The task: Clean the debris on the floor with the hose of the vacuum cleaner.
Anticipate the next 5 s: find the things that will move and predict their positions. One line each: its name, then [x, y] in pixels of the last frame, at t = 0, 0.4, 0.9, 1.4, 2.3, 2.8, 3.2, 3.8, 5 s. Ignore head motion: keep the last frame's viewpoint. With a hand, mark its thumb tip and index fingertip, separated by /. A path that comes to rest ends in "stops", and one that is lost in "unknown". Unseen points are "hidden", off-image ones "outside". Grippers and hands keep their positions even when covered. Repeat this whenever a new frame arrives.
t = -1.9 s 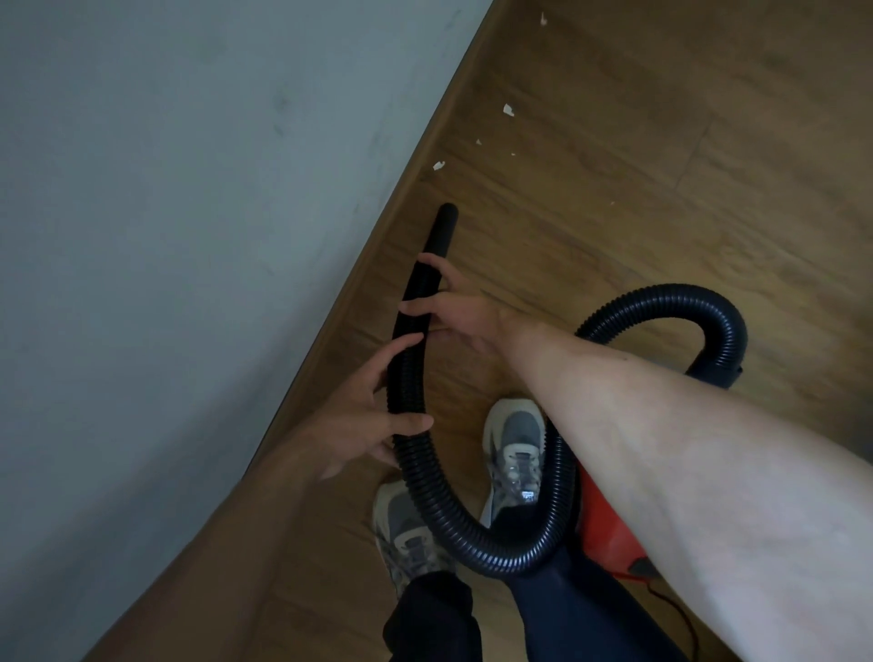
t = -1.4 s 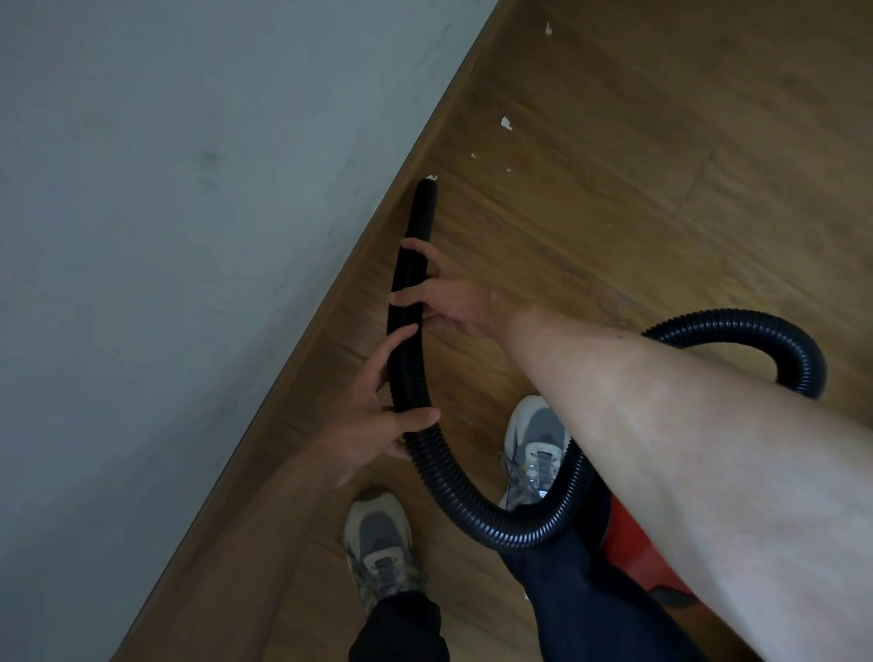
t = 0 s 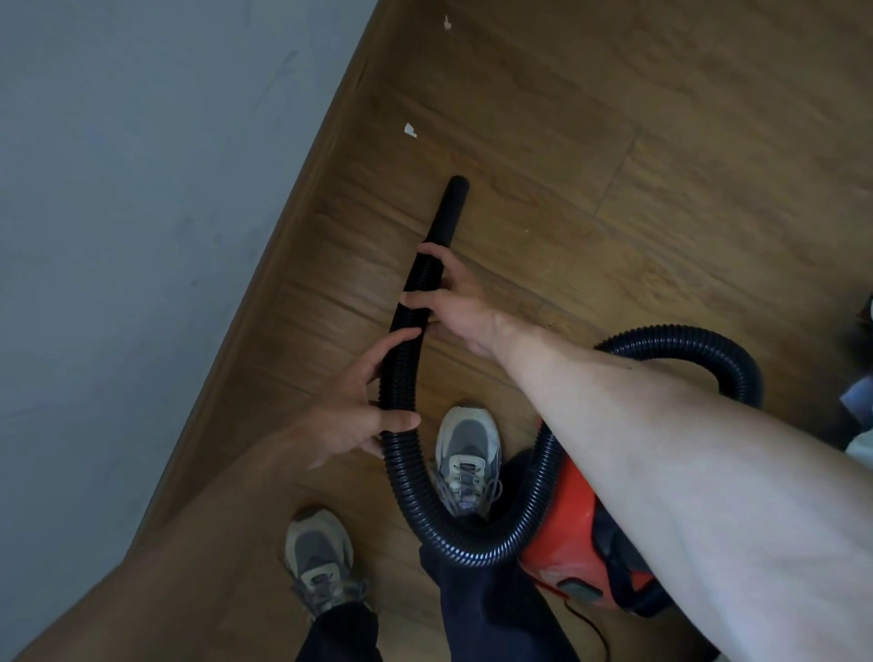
black ribbed vacuum hose: [404, 461] [419, 443] [422, 425] [387, 401] [387, 329] [427, 256] [466, 223] [497, 164] [584, 51]
left hand: [428, 419]/[425, 327] [449, 402]/[450, 308] [454, 386]/[460, 292] [411, 357]/[399, 265] [409, 281]/[392, 186] [451, 192]/[426, 95] [492, 158]/[466, 66] [526, 93]/[490, 3] outside
right hand: [399, 299]/[410, 250] [422, 282]/[436, 232] [428, 265]/[442, 215] [367, 247]/[380, 194] [358, 179]/[365, 125] [389, 104]/[395, 57] [422, 78]/[422, 33] [440, 21]/outside outside

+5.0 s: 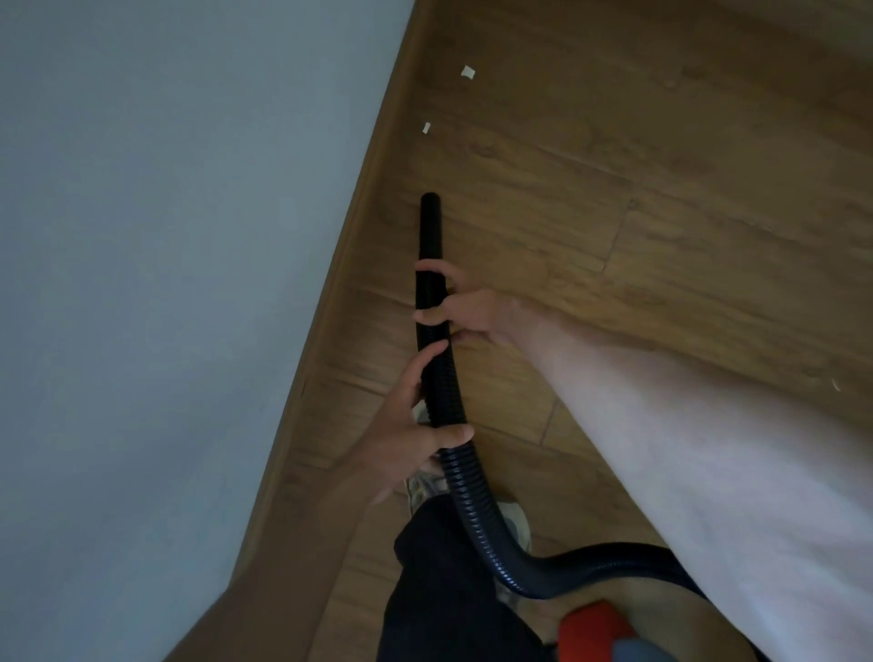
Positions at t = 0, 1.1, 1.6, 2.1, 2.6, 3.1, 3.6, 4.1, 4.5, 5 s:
black ribbed vacuum hose: [462, 467] [490, 328] [521, 298] [566, 276] [570, 238] [555, 190] [531, 152] [520, 156] [522, 185] [549, 203]
left hand: [481, 429]/[455, 337] [503, 288]/[459, 200] [541, 249]/[496, 160] [596, 230]/[554, 137] [600, 191]/[559, 104] [583, 145]/[553, 63] [550, 102]/[522, 22] [538, 104]/[509, 26] [536, 136]/[502, 70] [572, 160]/[552, 66]
right hand: [412, 320]/[411, 268] [415, 202]/[410, 166] [453, 163]/[437, 140] [498, 149]/[480, 121] [504, 116]/[489, 89] [502, 71]/[492, 44] [477, 28]/[476, 3] [457, 38]/[451, 8] [450, 76]/[438, 41] [496, 81]/[484, 45]

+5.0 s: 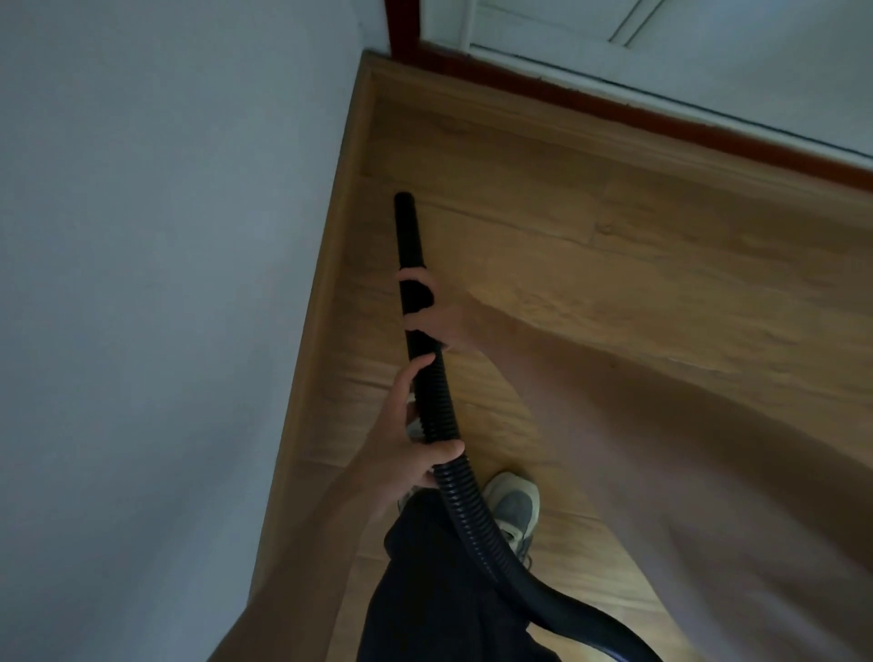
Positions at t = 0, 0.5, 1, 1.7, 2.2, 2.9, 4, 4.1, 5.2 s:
black ribbed vacuum hose: [454, 475] [763, 618] hidden hidden hidden hidden outside outside outside
left hand: [468, 448]/[442, 356] [673, 517]/[735, 380] outside unknown
right hand: [404, 322]/[392, 277] [639, 295]/[652, 230] outside unknown

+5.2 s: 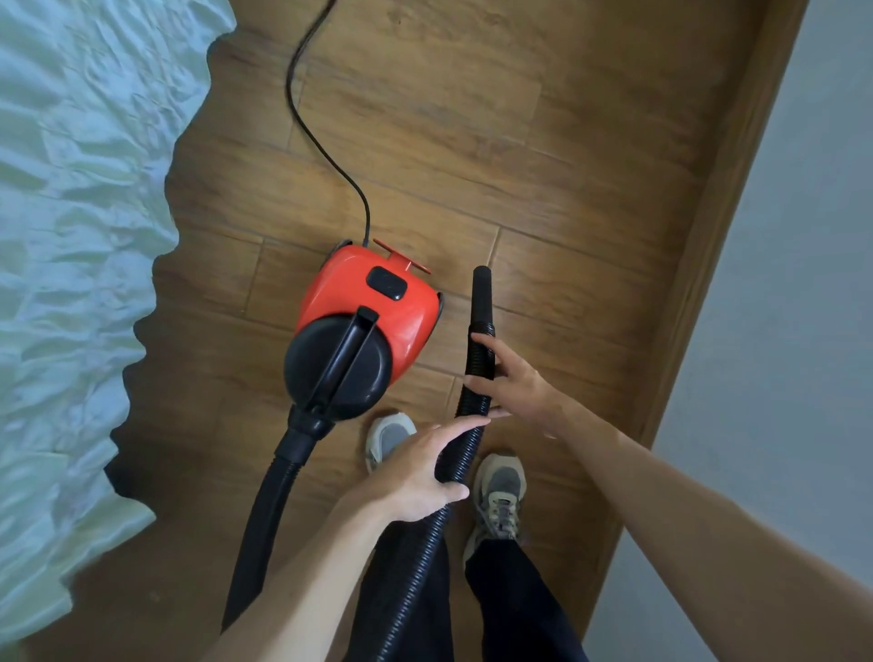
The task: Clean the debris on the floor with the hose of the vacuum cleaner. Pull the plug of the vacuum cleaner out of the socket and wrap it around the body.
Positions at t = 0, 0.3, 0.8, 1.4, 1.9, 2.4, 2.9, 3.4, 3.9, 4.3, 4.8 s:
black ribbed vacuum hose: [450, 471] [466, 502] [474, 563] [449, 584] [462, 584] [524, 651] [524, 651] hidden hidden hidden hidden
left hand: [467, 487]/[492, 415] [481, 510]/[496, 440] [486, 580]/[504, 506] [462, 572]/[479, 514] [468, 558]/[469, 497] [480, 485]/[447, 405] unknown
right hand: [467, 381]/[469, 337] [485, 402]/[494, 358] [494, 460]/[498, 408] [475, 473]/[483, 426] [482, 471]/[486, 426] [543, 430]/[545, 365] unknown

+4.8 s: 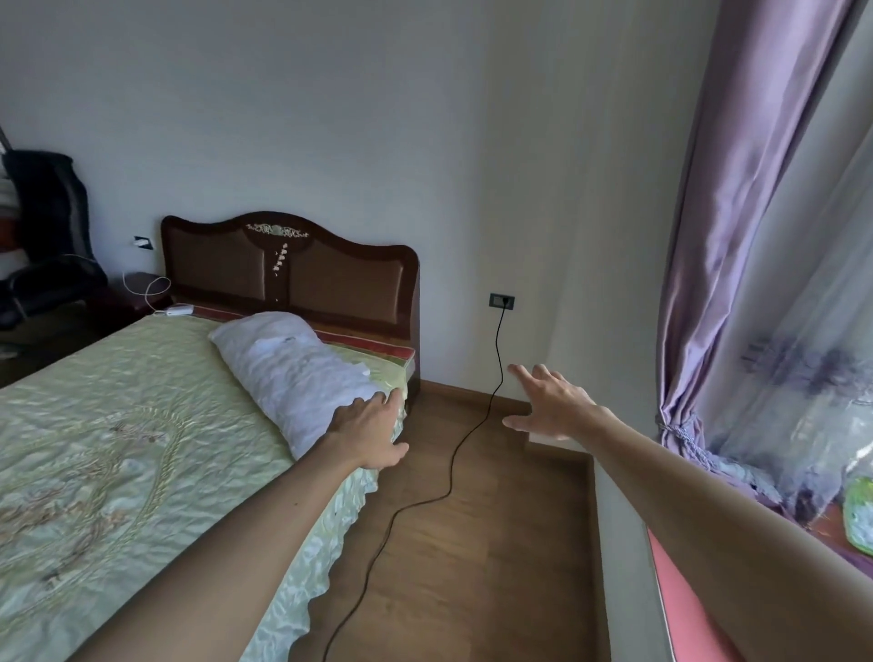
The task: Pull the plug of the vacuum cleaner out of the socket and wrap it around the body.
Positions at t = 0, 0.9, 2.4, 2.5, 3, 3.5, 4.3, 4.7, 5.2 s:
black power cord with plug: [450, 485] [450, 485] [450, 485] [450, 485] [450, 485] [450, 485] [503, 323] stops
left hand: [409, 439]/[397, 391] [483, 330]/[472, 300] [483, 259]/[476, 245] [483, 258]/[476, 244] [477, 276]/[471, 267] [483, 314]/[480, 307] [503, 334]/[506, 337] [500, 336]/[503, 334] [501, 331]/[501, 324]
right hand: [504, 418]/[510, 365] [552, 324]/[554, 291] [528, 248]/[531, 232] [526, 247]/[528, 232] [510, 263]/[513, 255] [509, 289]/[515, 284] [503, 303]/[506, 305] stops

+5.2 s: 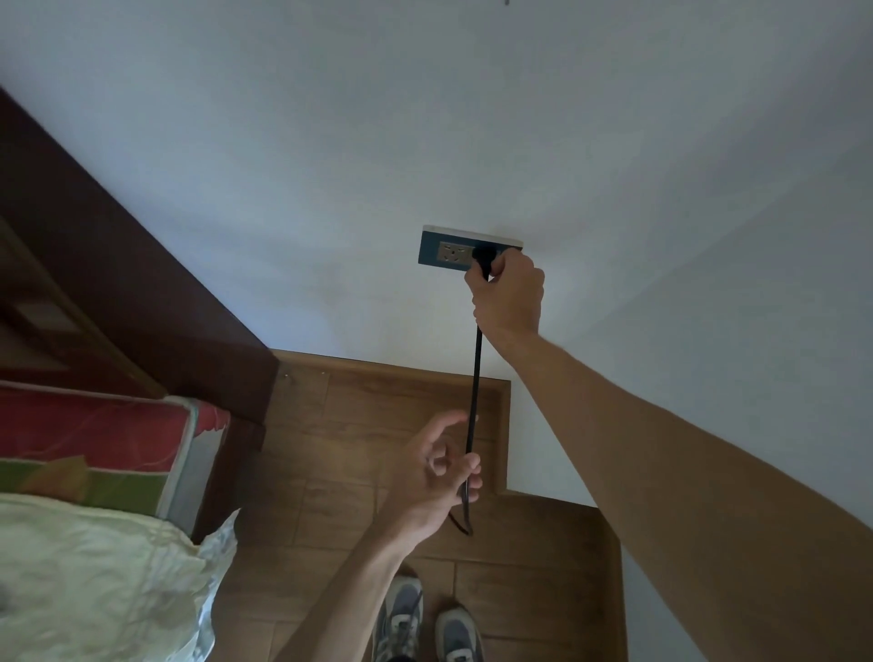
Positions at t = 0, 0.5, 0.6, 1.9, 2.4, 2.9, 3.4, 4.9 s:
black power cord with plug: [476, 375] [471, 375] [469, 375] [464, 381] [485, 418] [482, 403] [379, 404] hidden
left hand: [478, 460]/[474, 418] [477, 463]/[471, 420] [474, 464]/[470, 420] [461, 463]/[457, 420] [464, 525]/[469, 480] [519, 573]/[517, 518] outside unknown
right hand: [472, 267]/[486, 276] [474, 266]/[485, 277] [475, 266]/[486, 276] [471, 265]/[483, 277] [497, 330]/[507, 345] [491, 306]/[511, 320] [211, 259]/[296, 290] unknown

